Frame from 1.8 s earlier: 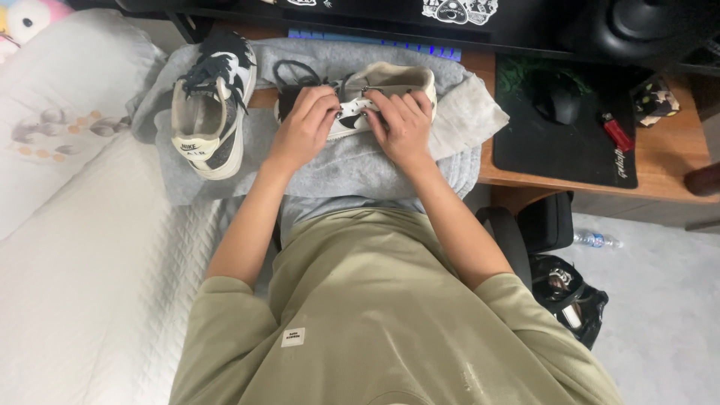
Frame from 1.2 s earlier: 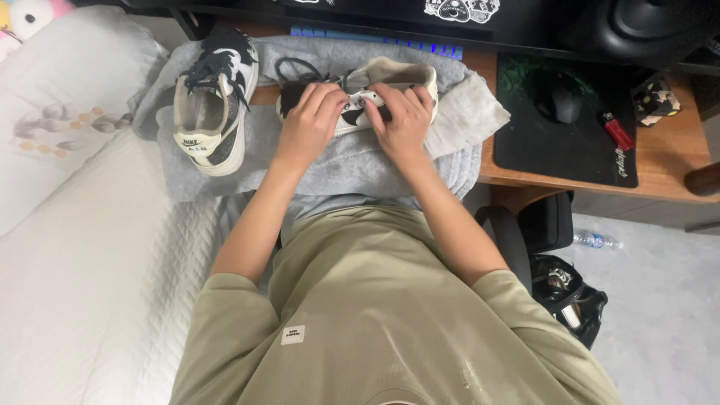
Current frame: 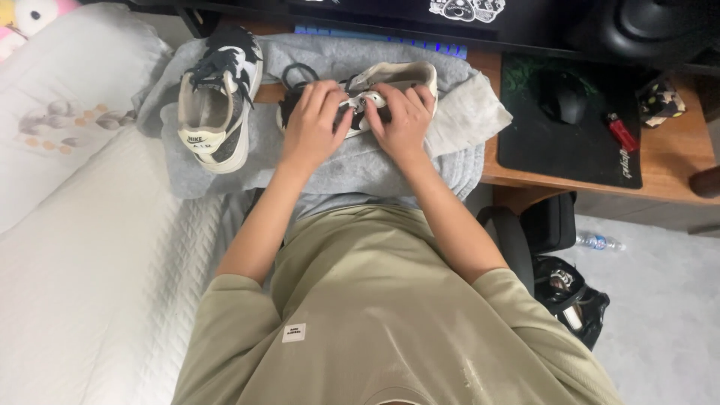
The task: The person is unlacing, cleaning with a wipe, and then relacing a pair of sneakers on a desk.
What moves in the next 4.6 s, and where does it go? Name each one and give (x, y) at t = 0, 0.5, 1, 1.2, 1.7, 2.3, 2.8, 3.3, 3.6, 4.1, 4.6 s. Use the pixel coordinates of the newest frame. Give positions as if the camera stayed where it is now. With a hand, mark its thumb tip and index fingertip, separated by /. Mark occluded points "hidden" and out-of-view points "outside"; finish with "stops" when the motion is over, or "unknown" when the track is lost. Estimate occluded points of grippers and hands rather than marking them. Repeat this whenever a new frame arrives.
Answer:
dark shoelace: (304, 75) (303, 80) (305, 80) (302, 81) (338, 90) (346, 94) (344, 87) (337, 104) (338, 65) (318, 85) (314, 85)
left hand: (353, 107)/(344, 99) (349, 113)/(340, 116) (346, 108)/(336, 110) (345, 111)/(335, 114) (352, 85)/(345, 80) (351, 74)/(354, 75) (345, 68)/(338, 63) (337, 80)/(333, 47) (314, 23)/(326, 36) (303, 81)/(293, 87) (337, 117)/(339, 117)
right hand: (365, 98)/(374, 88) (363, 102)/(373, 98) (362, 108)/(374, 107) (359, 111)/(377, 114) (360, 117)/(386, 126) (359, 119)/(384, 135) (359, 115)/(383, 131) (357, 114)/(382, 133) (358, 112)/(382, 131) (362, 106)/(380, 111) (360, 107)/(374, 102)

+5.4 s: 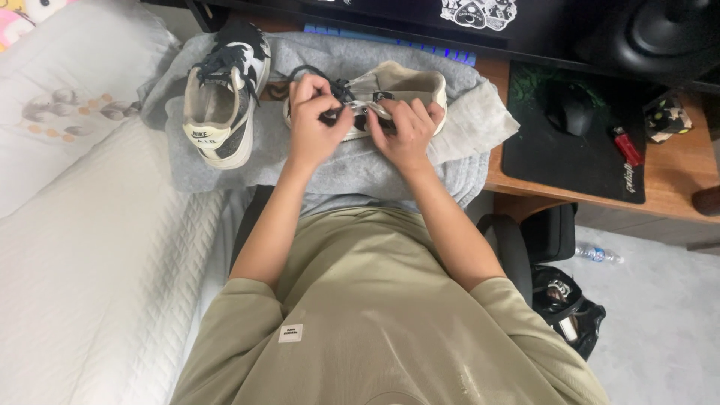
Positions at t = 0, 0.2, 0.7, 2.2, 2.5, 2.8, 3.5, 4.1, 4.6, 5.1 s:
dark shoelace: (331, 90) (331, 87) (330, 97) (335, 99) (327, 89) (329, 90) (327, 175) (332, 135) (337, 126) (336, 124)
left hand: (352, 108)/(337, 117) (353, 103)/(338, 119) (349, 119)/(341, 99) (327, 141)/(319, 153) (356, 126)/(343, 133) (349, 127)/(343, 137) (345, 114)/(348, 98) (332, 88)/(332, 73) (338, 83)/(345, 87) (346, 77)/(346, 79)

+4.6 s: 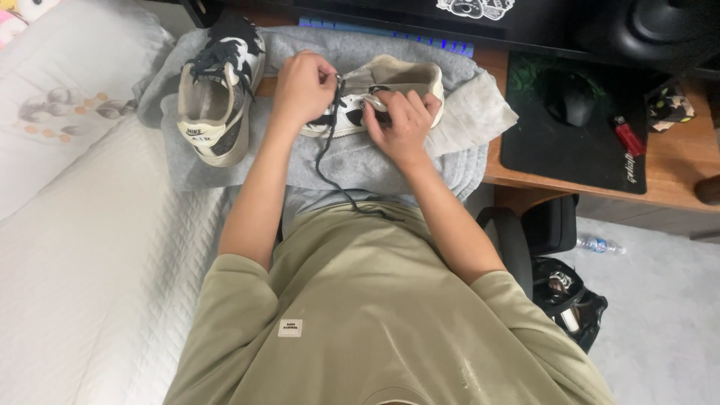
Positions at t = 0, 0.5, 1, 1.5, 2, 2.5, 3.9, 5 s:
dark shoelace: (333, 121) (333, 120) (334, 119) (336, 117) (331, 106) (333, 111) (329, 104) (326, 89)
left hand: (333, 78)/(340, 82) (342, 72)/(341, 74) (317, 66)/(313, 70) (332, 72)/(334, 73) (299, 59)/(309, 70) (337, 72)/(339, 72) (331, 76)/(349, 63) (286, 48)/(298, 41)

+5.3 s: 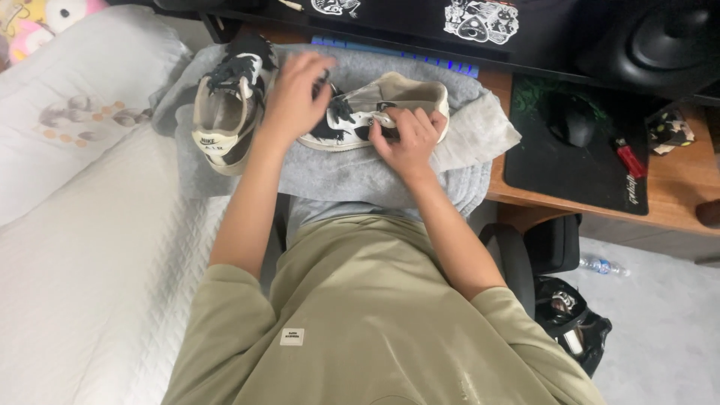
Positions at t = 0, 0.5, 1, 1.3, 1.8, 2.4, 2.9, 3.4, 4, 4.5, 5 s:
dark shoelace: (336, 105) (347, 111) (314, 83) (314, 87) (315, 85) (318, 82) (323, 89) (319, 88) (319, 87) (328, 97) (332, 101)
left hand: (327, 84)/(338, 64) (352, 104)/(352, 99) (347, 124)/(345, 122) (350, 118)/(344, 119) (348, 125)/(348, 118) (333, 113)/(333, 113) (325, 107)/(327, 108) (337, 116)/(340, 113) (353, 121)/(347, 120) (318, 122)/(314, 106) (304, 129)/(306, 126)

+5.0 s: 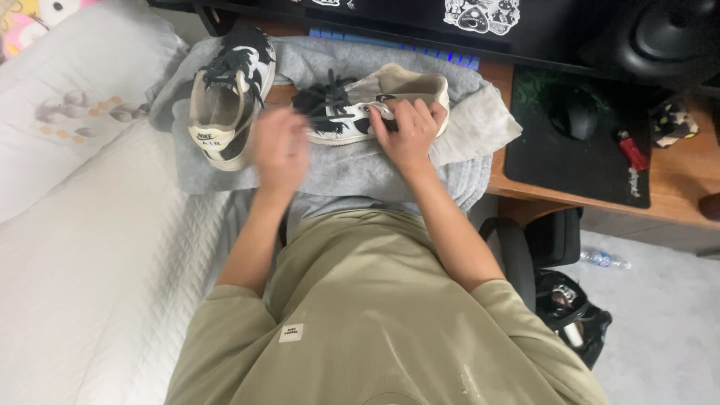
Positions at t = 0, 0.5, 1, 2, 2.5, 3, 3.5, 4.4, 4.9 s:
dark shoelace: (328, 94) (331, 94) (330, 127) (333, 122) (334, 177) (361, 160) (361, 158) (360, 155) (350, 146)
left hand: (300, 124)/(303, 121) (352, 123)/(344, 117) (333, 202)/(333, 200) (371, 168)/(360, 171) (331, 103)/(330, 105) (336, 85)/(341, 70) (328, 94)/(326, 112) (333, 90)/(338, 93) (322, 87)/(319, 86)
right hand: (370, 107)/(387, 108) (369, 108)/(387, 106) (371, 108)/(386, 109) (371, 107)/(388, 107) (374, 108)/(392, 122) stops

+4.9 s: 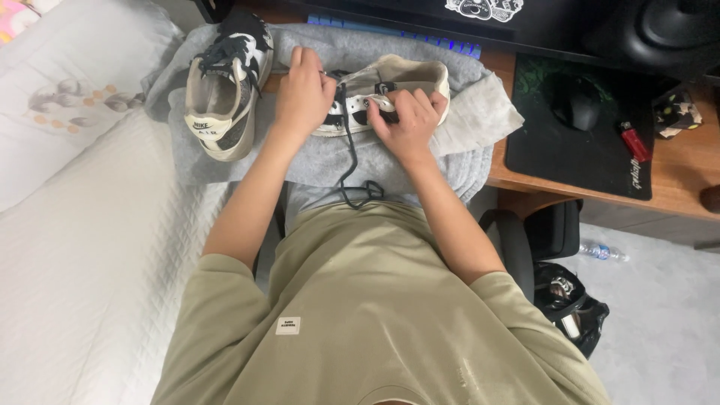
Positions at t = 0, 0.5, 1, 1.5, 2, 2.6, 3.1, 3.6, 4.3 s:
dark shoelace: (349, 137) (346, 116) (356, 124) (354, 124) (353, 123) (346, 121) (342, 110) (317, 69) (304, 77)
left hand: (320, 77)/(317, 75) (297, 50)/(304, 46) (330, 73)/(341, 76) (319, 58)/(336, 40) (335, 67)/(336, 71) (337, 74)/(344, 75) (328, 70)/(347, 48) (270, 21)/(271, 21) (236, 3)/outside

